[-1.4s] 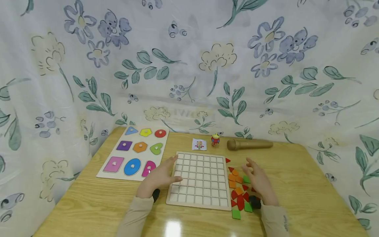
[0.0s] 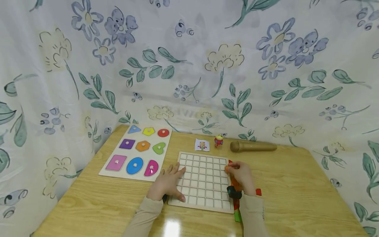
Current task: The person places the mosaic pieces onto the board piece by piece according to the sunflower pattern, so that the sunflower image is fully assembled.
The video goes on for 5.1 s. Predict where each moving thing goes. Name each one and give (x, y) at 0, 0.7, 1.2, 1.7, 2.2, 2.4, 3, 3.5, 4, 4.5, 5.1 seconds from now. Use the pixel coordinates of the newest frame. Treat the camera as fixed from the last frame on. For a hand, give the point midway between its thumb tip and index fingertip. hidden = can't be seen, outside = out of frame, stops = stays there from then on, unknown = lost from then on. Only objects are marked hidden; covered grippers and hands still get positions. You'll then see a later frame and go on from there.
orange round mosaic piece: (228, 169) (201, 171) stops
orange square mosaic piece: (235, 181) (235, 181) (235, 181) (235, 181) (235, 181) (235, 181) (236, 180) (231, 176) (233, 173) (225, 171) (213, 171)
right hand: (224, 168) (198, 169) (210, 164) (198, 169) (238, 170) (239, 174) (231, 179) (229, 178) (231, 174) (225, 172) (212, 171)

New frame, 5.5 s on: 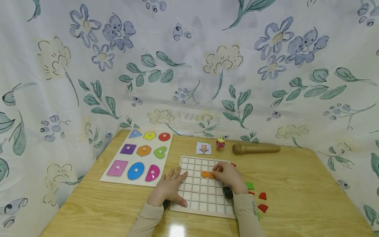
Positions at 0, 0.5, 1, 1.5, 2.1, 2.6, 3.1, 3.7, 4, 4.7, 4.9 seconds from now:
orange square mosaic piece: (245, 187) (245, 187) (245, 187) (246, 181) (229, 167) (213, 164) (204, 167) stops
right hand: (208, 172) (217, 169) (241, 182) (240, 183) (228, 165) (210, 162) (200, 166) (214, 162) (228, 167) (235, 185) (236, 183)

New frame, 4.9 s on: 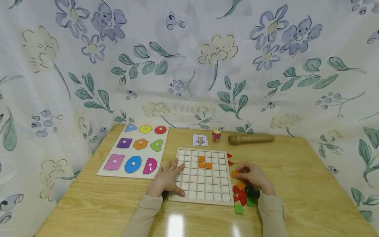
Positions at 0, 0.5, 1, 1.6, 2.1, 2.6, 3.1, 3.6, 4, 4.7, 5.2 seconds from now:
orange square mosaic piece: (235, 174) (209, 170) (200, 172) stops
orange square mosaic piece: (240, 185) (240, 185) (240, 185) (240, 185) (240, 185) (240, 181) (240, 173) (229, 161) (207, 160) (193, 165) (194, 164)
right hand: (232, 173) (207, 168) (197, 170) (230, 171) (237, 183) (235, 181) (237, 172) (227, 160) (205, 159) (189, 165) (199, 157)

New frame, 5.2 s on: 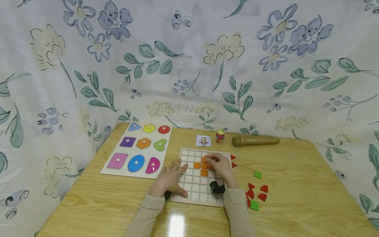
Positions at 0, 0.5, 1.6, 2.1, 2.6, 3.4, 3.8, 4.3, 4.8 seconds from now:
green square mosaic piece: (258, 174) hidden (257, 170) (213, 172) (204, 180) stops
right hand: (202, 158) (235, 156) (252, 170) (212, 169) (201, 178) (247, 175) (255, 181) (256, 190) (249, 204)

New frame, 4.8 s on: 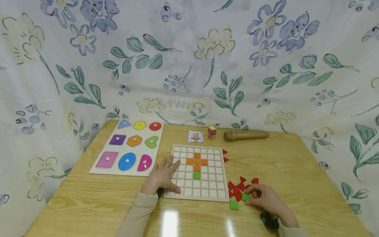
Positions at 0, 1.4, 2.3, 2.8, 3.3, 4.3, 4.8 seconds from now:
green square mosaic piece: (246, 197) (237, 179) (231, 169) (201, 180) (197, 182) stops
right hand: (241, 198) (233, 180) (228, 168) (200, 179) (195, 182) (231, 202) (230, 202)

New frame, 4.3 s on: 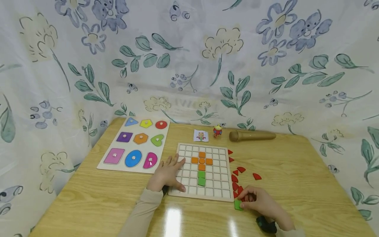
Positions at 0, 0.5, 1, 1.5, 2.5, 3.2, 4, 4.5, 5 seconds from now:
green square mosaic piece: (238, 205) (239, 201) (240, 191) (226, 184) (201, 191) stops
red quarter-circle mosaic piece: (241, 169) (241, 169) (241, 169) (241, 169) (241, 169) (241, 169) (240, 170) (230, 167) (209, 176)
right hand: (236, 202) (235, 202) (239, 192) (224, 184) (196, 185) (224, 169) (237, 171) (227, 167) (206, 174)

